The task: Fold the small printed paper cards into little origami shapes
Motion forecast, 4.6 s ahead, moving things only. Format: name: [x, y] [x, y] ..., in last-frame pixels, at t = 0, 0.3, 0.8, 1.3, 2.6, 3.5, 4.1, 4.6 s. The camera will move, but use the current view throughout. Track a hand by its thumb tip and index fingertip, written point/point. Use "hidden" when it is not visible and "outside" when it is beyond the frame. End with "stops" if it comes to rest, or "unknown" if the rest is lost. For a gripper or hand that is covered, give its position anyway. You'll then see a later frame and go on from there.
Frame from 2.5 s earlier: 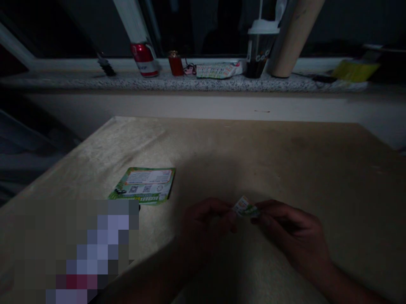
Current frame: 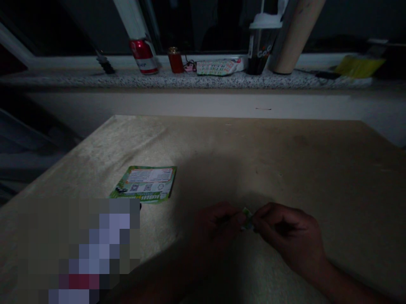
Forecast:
small folded green and white printed paper: [247, 220] [249, 217] [250, 217] [244, 217] [249, 228] [248, 223] [249, 225] [245, 222]
left hand: [244, 216]/[246, 227] [243, 213]/[247, 225] [244, 214]/[246, 225] [241, 213]/[238, 223] [241, 231]/[240, 237] [238, 226]/[239, 227] [239, 228]/[241, 233] [238, 223]/[241, 228]
right hand: [253, 221]/[265, 236] [247, 225]/[250, 232] [248, 223]/[253, 240] [245, 233]/[246, 243] [253, 231]/[250, 230] [258, 223]/[254, 225] [252, 229]/[247, 229] [249, 226]/[244, 222]

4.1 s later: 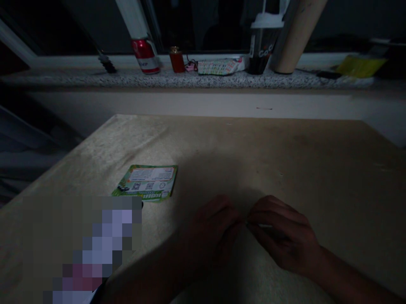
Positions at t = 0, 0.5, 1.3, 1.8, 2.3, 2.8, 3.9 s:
left hand: [240, 226]/[242, 232] [238, 222]/[241, 227] [241, 223]/[245, 223] [243, 224]/[247, 224] [238, 220]/[239, 225] [241, 223]/[240, 228] [240, 219]/[243, 221]
right hand: [252, 227]/[247, 227] [250, 224]/[245, 221] [252, 224]/[247, 226] [251, 223]/[245, 226] [251, 223]/[249, 228] [251, 222]/[253, 229] [244, 228]/[248, 229]

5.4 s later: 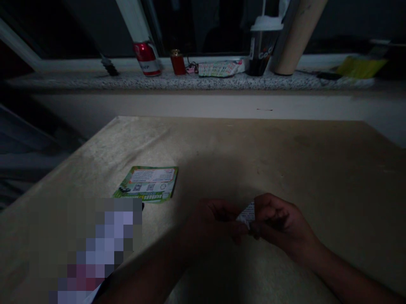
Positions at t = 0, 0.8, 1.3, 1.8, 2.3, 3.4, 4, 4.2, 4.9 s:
left hand: [251, 232]/[249, 224] [240, 215]/[238, 218] [238, 215]/[236, 219] [242, 210]/[242, 222] [248, 222]/[252, 211] [244, 222]/[253, 217] [245, 222]/[247, 222] [243, 220]/[246, 222] [242, 225]/[243, 226]
right hand: [250, 226]/[252, 217] [249, 220]/[250, 211] [247, 222]/[247, 214] [249, 220]/[248, 215] [245, 230]/[243, 215] [257, 222]/[246, 222] [260, 210]/[249, 221] [262, 214]/[246, 221] [250, 226]/[248, 231]

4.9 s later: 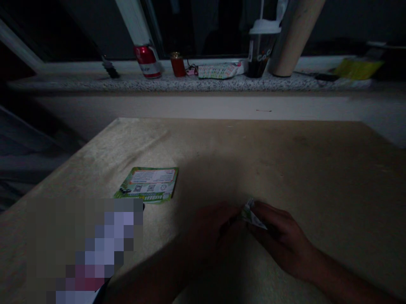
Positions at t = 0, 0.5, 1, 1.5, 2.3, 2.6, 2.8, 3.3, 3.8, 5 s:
left hand: [243, 225]/[244, 226] [244, 232]/[250, 218] [246, 229]/[251, 221] [247, 234]/[240, 200] [253, 245]/[245, 206] [252, 240]/[244, 211] [253, 240]/[244, 212] [252, 231]/[254, 227] [249, 227]/[250, 227] [246, 223]/[247, 229]
right hand: [250, 226]/[249, 231] [253, 231]/[240, 225] [246, 230]/[242, 214] [249, 229]/[247, 233] [249, 232]/[252, 240] [250, 230]/[254, 240] [250, 229]/[253, 240] [250, 228]/[257, 241] [249, 233]/[248, 236] [253, 229]/[249, 237]

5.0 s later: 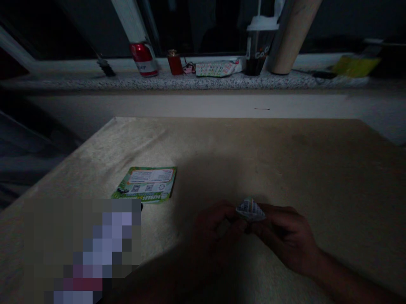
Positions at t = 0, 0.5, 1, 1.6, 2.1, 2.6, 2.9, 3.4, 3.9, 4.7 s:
small folded green and white printed paper: [250, 210] [249, 211] [250, 215] [246, 216] [254, 228] [252, 236] [249, 236] [247, 221] stops
left hand: [245, 222]/[246, 227] [246, 223]/[249, 228] [246, 223]/[248, 229] [245, 227]/[245, 210] [251, 241]/[254, 240] [240, 237]/[240, 243] [238, 239]/[239, 245] [245, 231]/[248, 231] [244, 222]/[245, 230] [249, 221]/[253, 225]
right hand: [252, 227]/[248, 235] [256, 228]/[250, 238] [256, 227]/[253, 240] [256, 224]/[253, 233] [253, 228]/[261, 245] [248, 235]/[258, 249] [247, 235]/[256, 249] [252, 229]/[249, 229] [251, 225]/[253, 231] [251, 226]/[255, 234]

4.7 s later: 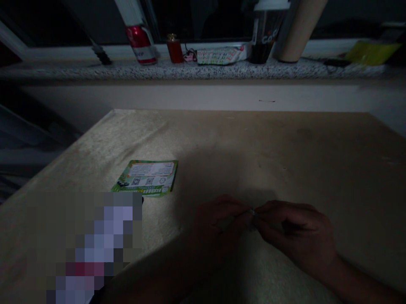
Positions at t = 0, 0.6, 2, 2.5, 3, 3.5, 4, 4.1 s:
small folded green and white printed paper: [252, 215] [251, 224] [247, 233] [248, 217] [245, 225] [248, 228] [250, 224] [253, 225]
left hand: [252, 216]/[257, 220] [251, 217]/[256, 223] [249, 220]/[248, 234] [244, 222]/[239, 232] [244, 220]/[233, 237] [248, 225]/[242, 236] [251, 236]/[259, 233] [255, 234]/[262, 240]
right hand: [254, 221]/[258, 230] [251, 225]/[255, 234] [257, 231]/[245, 227] [247, 224]/[250, 232] [250, 231]/[262, 251] [251, 226]/[257, 248] [253, 226]/[261, 251] [252, 226]/[262, 252]

